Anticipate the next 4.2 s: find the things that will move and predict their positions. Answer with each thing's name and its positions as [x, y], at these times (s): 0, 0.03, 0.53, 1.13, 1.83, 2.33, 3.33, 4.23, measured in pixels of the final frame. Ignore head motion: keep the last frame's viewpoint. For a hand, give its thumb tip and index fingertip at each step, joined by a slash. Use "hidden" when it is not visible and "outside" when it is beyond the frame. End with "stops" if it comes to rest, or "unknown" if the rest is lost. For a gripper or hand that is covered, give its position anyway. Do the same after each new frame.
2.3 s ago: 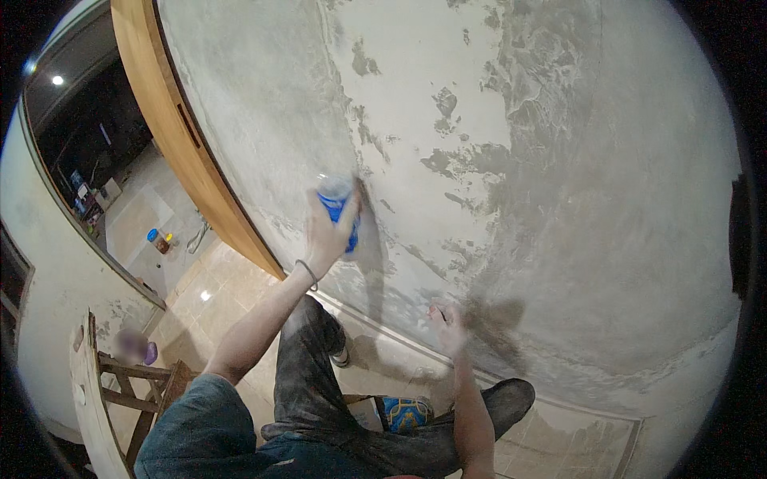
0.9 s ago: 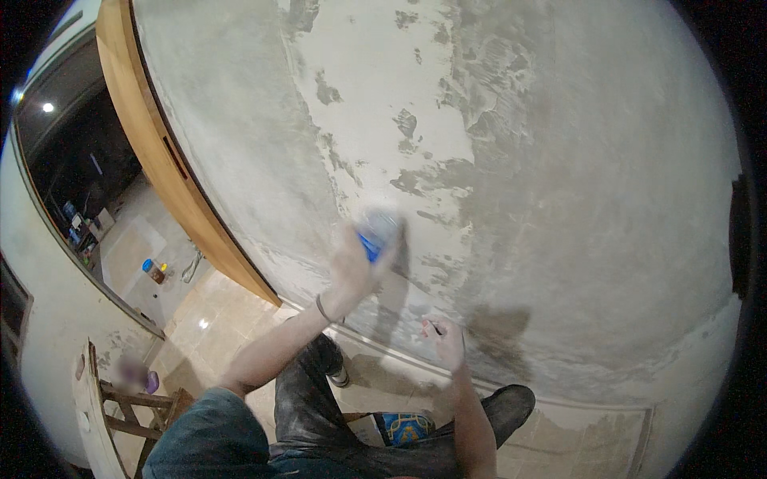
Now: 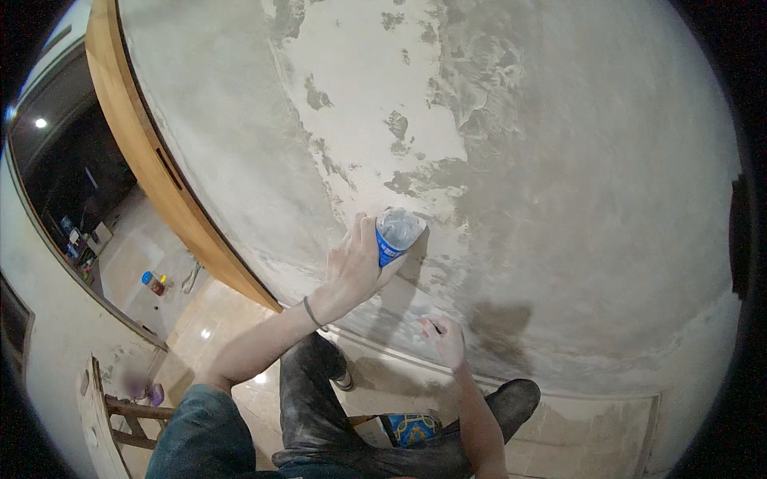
clear plastic bottle with blue label: [392, 242] [391, 239] [338, 223] [357, 238] [384, 305] [358, 299] [356, 148] [436, 173]
left hand: [392, 239]/[361, 210] [395, 243]/[366, 214] [358, 214]/[325, 204] [376, 237]/[339, 232] [397, 299]/[366, 290] [366, 288]/[355, 274] [369, 129]/[338, 119] [457, 173]/[435, 138]
right hand: [426, 324]/[423, 320] [426, 324]/[423, 320] [426, 322]/[423, 320] [437, 335]/[434, 339] [446, 330]/[444, 337] [373, 314]/[366, 310] [378, 255]/[376, 246] [370, 226]/[376, 217]

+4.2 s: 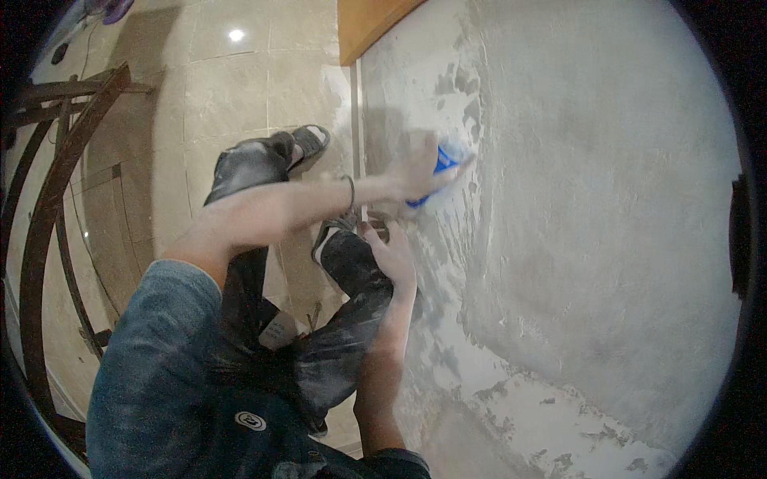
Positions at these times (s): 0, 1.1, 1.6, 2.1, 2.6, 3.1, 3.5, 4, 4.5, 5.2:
clear plastic bottle with blue label: [434, 172] [408, 60] [440, 147] [452, 157] [457, 156] [450, 209] [459, 211] [455, 177] [441, 155] [405, 198]
left hand: [455, 173]/[432, 137] [427, 63]/[398, 39] [452, 164]/[439, 128] [462, 166]/[438, 133] [476, 145]/[434, 125] [466, 195]/[428, 169] [466, 189]/[439, 147] [472, 175]/[431, 139] [464, 151]/[422, 118] [423, 175]/[379, 153]
right hand: [368, 226]/[373, 216] [391, 171]/[393, 164] [365, 194]/[366, 192] [403, 182]/[426, 175] [428, 189]/[423, 192] [424, 224]/[418, 233] [434, 209]/[428, 215] [421, 195]/[415, 202] [414, 186]/[412, 193] [389, 216]/[424, 191]

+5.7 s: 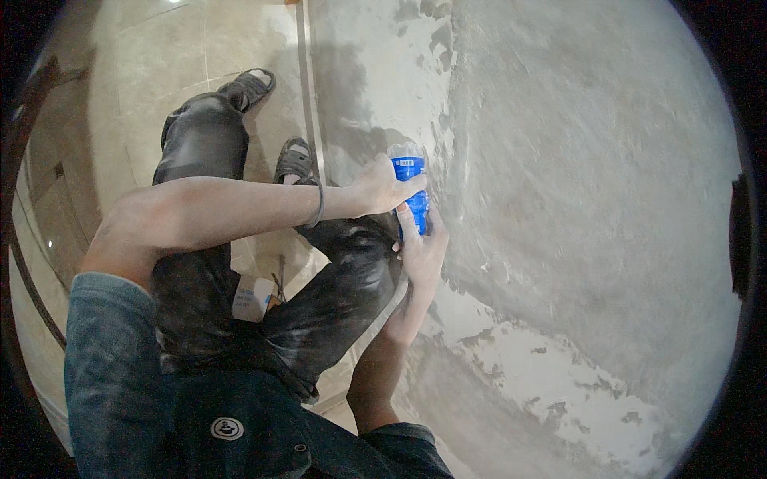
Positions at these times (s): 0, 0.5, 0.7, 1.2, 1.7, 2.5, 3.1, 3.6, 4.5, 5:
clear plastic bottle with blue label: [411, 194] [406, 202] [406, 210] [413, 210] [397, 171] [398, 180] [404, 201] [400, 187] [396, 168] [408, 183]
left hand: [424, 183]/[401, 167] [422, 175]/[397, 166] [422, 183]/[405, 179] [429, 179]/[421, 177] [408, 147]/[391, 144] [416, 152]/[401, 155] [420, 173]/[402, 171] [416, 169]/[402, 160] [413, 149]/[391, 136] [420, 162]/[404, 144]
right hand: [399, 205]/[411, 201] [393, 216]/[412, 207] [392, 223]/[407, 218] [396, 217]/[408, 214] [382, 189]/[396, 187] [382, 188]/[387, 193] [389, 211]/[394, 215] [385, 198]/[389, 203] [380, 181]/[382, 183] [391, 191]/[391, 195]

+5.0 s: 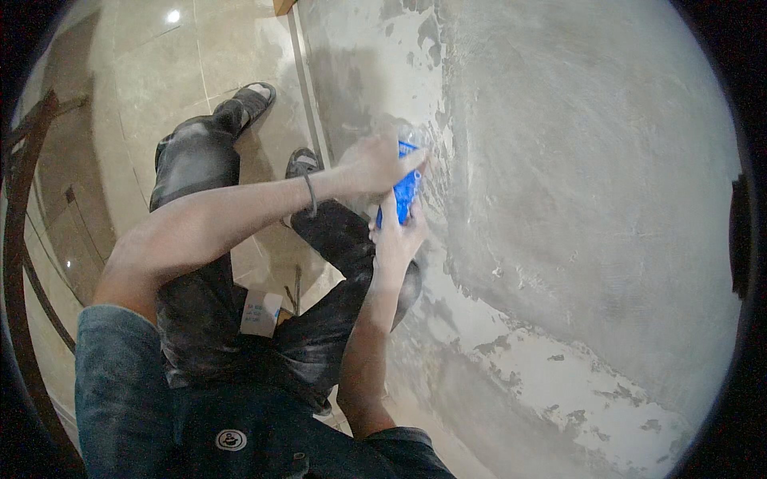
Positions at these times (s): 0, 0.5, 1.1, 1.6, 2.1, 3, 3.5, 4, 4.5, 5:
clear plastic bottle with blue label: [405, 181] [422, 219] [412, 207] [416, 199] [420, 159] [423, 161] [400, 173] [397, 225] [378, 185] [380, 179]
left hand: [417, 159]/[400, 141] [438, 196]/[409, 171] [433, 185]/[402, 165] [433, 181]/[420, 156] [448, 136]/[433, 137] [442, 136]/[425, 141] [411, 150]/[392, 139] [409, 202]/[387, 194] [392, 164]/[365, 159] [384, 160]/[367, 149]
right hand: [388, 189]/[387, 193] [402, 217]/[406, 219] [393, 211]/[394, 217] [395, 210]/[400, 211] [404, 172]/[410, 170] [403, 170]/[406, 179] [383, 183]/[385, 192] [381, 233]/[383, 239] [365, 197]/[371, 197] [368, 190]/[373, 193]

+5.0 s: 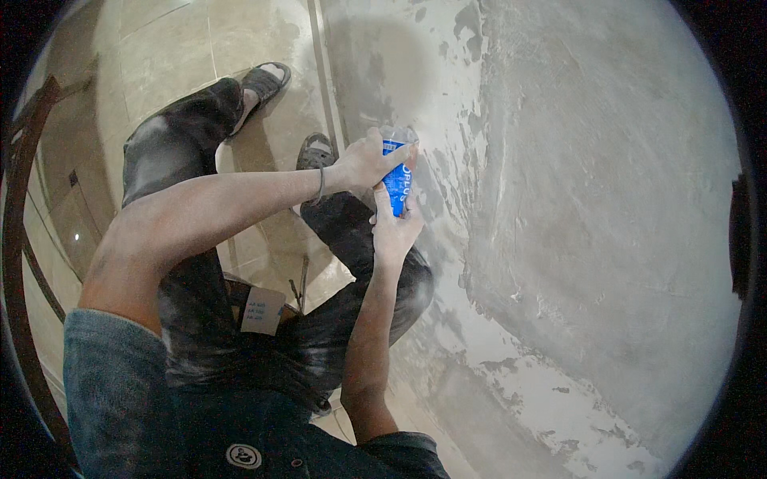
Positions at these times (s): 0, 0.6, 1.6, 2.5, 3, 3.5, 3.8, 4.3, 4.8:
clear plastic bottle with blue label: [395, 174] [389, 163] [401, 192] [384, 139] [387, 151] [391, 165] [384, 131] [381, 118] [381, 140]
left hand: [401, 152]/[383, 138] [405, 140]/[373, 138] [416, 163]/[390, 151] [392, 116]/[359, 116] [399, 134]/[375, 121] [403, 136]/[373, 129] [397, 115]/[370, 110] [394, 99]/[361, 102] [394, 114]/[358, 113]
right hand: [381, 186]/[386, 189] [374, 173]/[377, 178] [385, 195]/[387, 200] [370, 149]/[371, 153] [370, 154]/[371, 160] [372, 167]/[373, 168] [371, 148]/[372, 147] [368, 130]/[367, 133] [365, 146]/[365, 153]

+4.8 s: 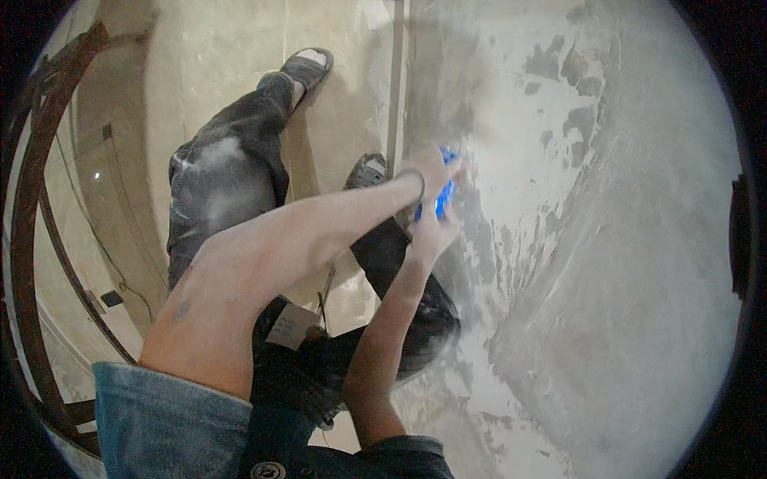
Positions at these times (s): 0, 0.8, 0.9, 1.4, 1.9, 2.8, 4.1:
clear plastic bottle with blue label: [443, 186] [457, 168] [452, 190] [455, 165] [449, 182] [436, 227] [449, 249]
left hand: [463, 163]/[425, 149] [463, 146]/[440, 136] [467, 167]/[435, 158] [471, 145]/[437, 139] [463, 167]/[434, 150] [455, 228]/[416, 193] [460, 223]/[439, 217]
right hand: [428, 188]/[425, 194] [441, 182]/[441, 185] [437, 200]/[436, 203] [439, 184]/[436, 186] [429, 196]/[429, 198] [419, 236]/[421, 235] [436, 261]/[451, 260]

